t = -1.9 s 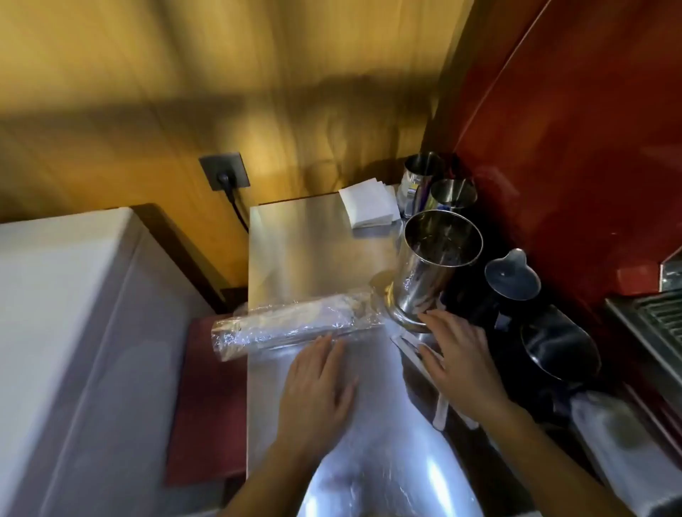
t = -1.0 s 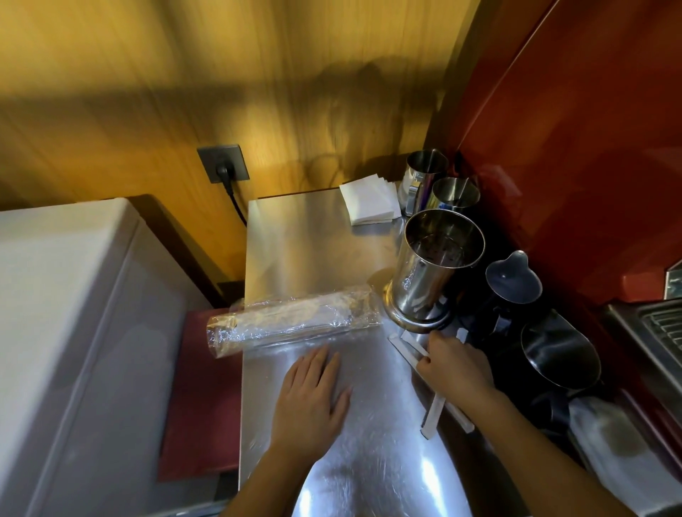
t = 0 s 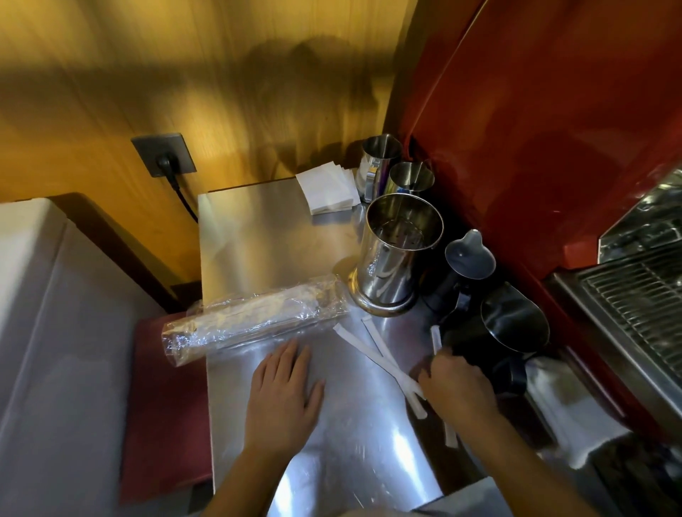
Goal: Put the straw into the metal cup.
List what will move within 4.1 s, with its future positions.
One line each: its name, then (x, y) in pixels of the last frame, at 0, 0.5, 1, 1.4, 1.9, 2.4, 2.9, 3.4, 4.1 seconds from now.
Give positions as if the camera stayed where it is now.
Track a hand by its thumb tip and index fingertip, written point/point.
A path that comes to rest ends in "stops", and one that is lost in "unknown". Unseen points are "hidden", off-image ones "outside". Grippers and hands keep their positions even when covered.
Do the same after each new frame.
white paper-wrapped straw: (443, 386) (424, 383) (410, 362) (397, 345) (381, 321) (417, 198) (376, 225) (376, 225) hidden
white paper-wrapped straw: (390, 362) (390, 362) (388, 350) (386, 340) (383, 325) (415, 203) (376, 225) (376, 225) hidden
white paper-wrapped straw: (379, 360) (379, 360) (379, 360) (379, 360) (390, 376) (389, 371) (389, 371) (390, 372) (381, 226)
right hand: (424, 360)/(438, 352) (412, 343)/(421, 348) (363, 354)/(363, 338) (368, 347)/(362, 329) (361, 282)/(367, 289) (409, 170)/(416, 180) (377, 232)/(378, 237) (375, 345)/(388, 349) (379, 209)/(380, 223)

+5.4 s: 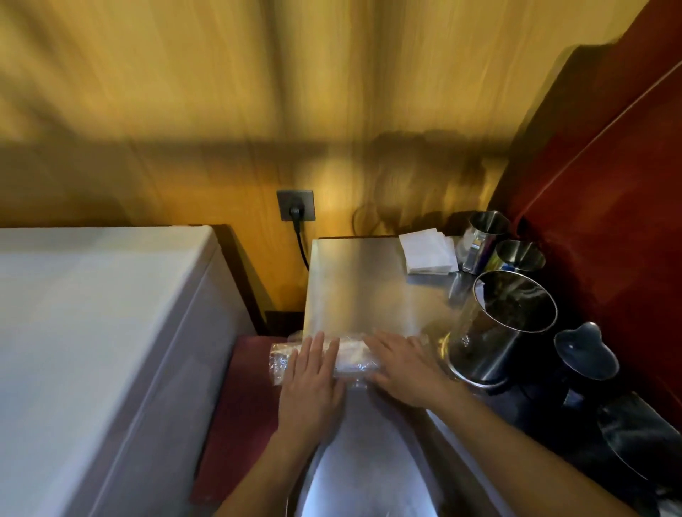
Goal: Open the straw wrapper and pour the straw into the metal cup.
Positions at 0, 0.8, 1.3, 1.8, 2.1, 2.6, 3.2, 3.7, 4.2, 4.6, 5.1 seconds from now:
clear plastic wrapper bag: (350, 359) (358, 393) (359, 376) (358, 377) (356, 373) (348, 365) (348, 351) (340, 351) (341, 340) (351, 345) (350, 328)
bundle of white wrapped straws: (347, 358) (357, 396) (362, 386) (359, 387) (366, 389) (351, 401) (351, 403) (341, 431) (342, 417) (353, 419) (348, 404)
left hand: (341, 377)/(335, 339) (360, 413)/(344, 397) (351, 406)/(356, 381) (345, 409)/(349, 391) (361, 435)/(375, 375) (367, 445)/(352, 409) (346, 409)/(354, 371) (341, 444)/(345, 427) (350, 463)/(363, 423) (377, 316)/(391, 294) (352, 224)/(356, 229)
right hand: (367, 369)/(363, 334) (366, 364)/(372, 362) (374, 333)/(376, 334) (373, 347)/(383, 350) (372, 337)/(376, 344) (374, 310)/(382, 318) (375, 294)/(386, 303) (380, 270)/(391, 280) (374, 255)/(383, 266) (360, 259)/(368, 267) (394, 269)/(403, 259)

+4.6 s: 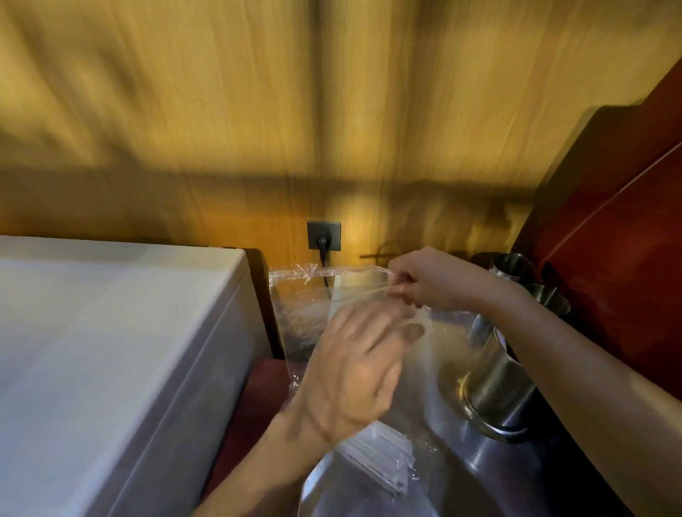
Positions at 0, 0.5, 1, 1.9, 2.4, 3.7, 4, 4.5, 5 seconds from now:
clear plastic wrapper bag: (373, 373) (372, 356) (370, 339) (369, 312) (359, 281) (363, 341) (366, 353) (361, 351) (347, 367)
bundle of white wrapped straws: (371, 448) (366, 431) (374, 416) (394, 392) (395, 361) (432, 369) (412, 369) (394, 394) (391, 401)
left hand: (401, 345)/(415, 326) (381, 258)/(384, 262) (434, 255)/(414, 254) (442, 252)/(439, 253) (403, 171)/(410, 182) (278, 269)/(284, 275) (278, 293)/(283, 299) (273, 294)/(283, 294) (367, 319)/(361, 251)
right hand: (385, 291)/(393, 299) (417, 303)/(426, 294) (429, 271)/(439, 261) (427, 285)/(426, 286) (450, 345)/(450, 343) (477, 311)/(469, 318) (469, 299)/(460, 303) (467, 301)/(462, 314) (434, 350)/(433, 356)

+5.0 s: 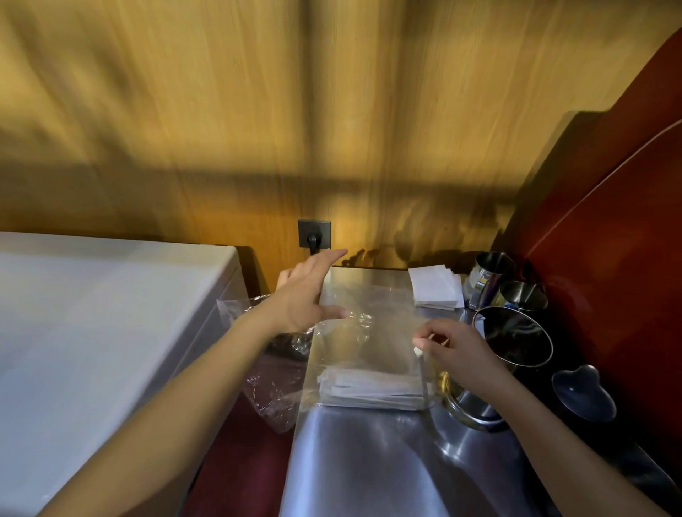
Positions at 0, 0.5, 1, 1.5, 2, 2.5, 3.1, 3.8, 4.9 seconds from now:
clear plastic wrapper bag: (330, 357) (346, 350) (322, 354) (330, 324) (379, 252) (436, 181) (529, 190) outside outside
bundle of white wrapped straws: (372, 389) (363, 391) (348, 388) (359, 372) (392, 315) (461, 265) (534, 301) outside outside
left hand: (351, 311)/(346, 246) (342, 294)/(343, 298) (331, 310)/(330, 318) (327, 278)/(324, 288) (403, 180)/(393, 193) (514, 89)/(499, 102) (674, 78)/(653, 97) outside (644, 166)/(648, 175)
right hand: (414, 341)/(412, 346) (421, 368)/(432, 381) (367, 366)/(364, 369) (430, 317)/(425, 325) (501, 263)/(496, 264) (569, 271)/(573, 264) (637, 358)/(641, 353) outside outside

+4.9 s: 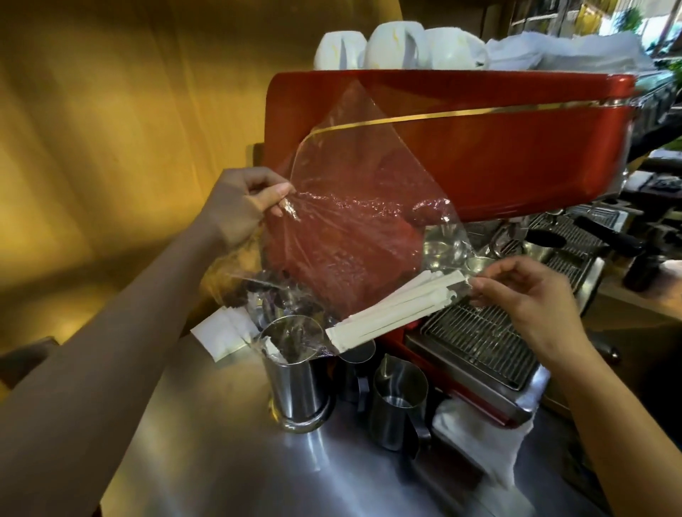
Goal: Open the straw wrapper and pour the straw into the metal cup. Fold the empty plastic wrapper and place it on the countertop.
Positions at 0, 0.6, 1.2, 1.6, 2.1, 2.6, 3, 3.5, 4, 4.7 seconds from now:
clear plastic wrapper bag: (341, 240) (296, 246) (277, 249) (271, 240) (236, 249) (228, 249) (194, 239) (201, 244) (208, 219) (183, 281)
bundle of white wrapped straws: (394, 309) (329, 316) (309, 316) (312, 313) (291, 313) (290, 318) (290, 328) (300, 346) stops
left hand: (287, 186)/(293, 191) (230, 195)/(239, 198) (189, 239)/(198, 238) (209, 268)/(206, 263) (174, 296)/(172, 304) (172, 312)/(164, 310) (164, 332)/(162, 335) (150, 323)/(146, 322) (157, 300)/(146, 294) (80, 325)/(81, 323)
right hand: (471, 283)/(476, 279) (415, 251)/(421, 247) (362, 264)/(362, 250) (353, 270)/(349, 266) (316, 227)/(315, 229) (318, 262)/(313, 262) (293, 215)/(293, 223) (292, 242)/(289, 245) (307, 223)/(301, 226) (267, 242)/(267, 250)

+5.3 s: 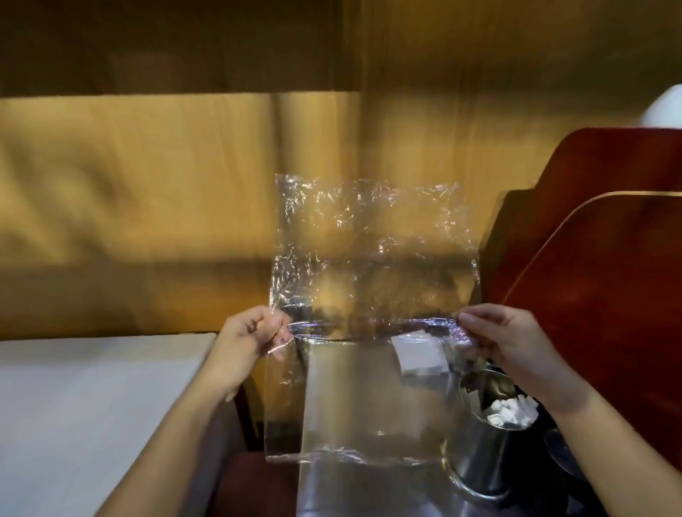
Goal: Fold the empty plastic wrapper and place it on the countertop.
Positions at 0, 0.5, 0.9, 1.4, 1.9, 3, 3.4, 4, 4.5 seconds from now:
clear plastic wrapper bag: (371, 323) (368, 379) (371, 400) (371, 400) (360, 413) (379, 351) (373, 361) (377, 384) (369, 424)
left hand: (280, 315)/(292, 327) (282, 334)/(293, 340) (273, 335)/(291, 330) (304, 366)/(302, 313) (348, 359)/(367, 302) (354, 367)/(352, 346) (343, 356)/(342, 349) (322, 362)/(334, 352) (290, 372)/(316, 377)
right hand: (462, 320)/(452, 316) (470, 339)/(462, 336) (486, 337)/(470, 343) (472, 360)/(469, 351) (437, 356)/(425, 326) (431, 337)/(429, 325) (435, 353)/(428, 347) (436, 372)/(423, 358) (443, 368)/(428, 373)

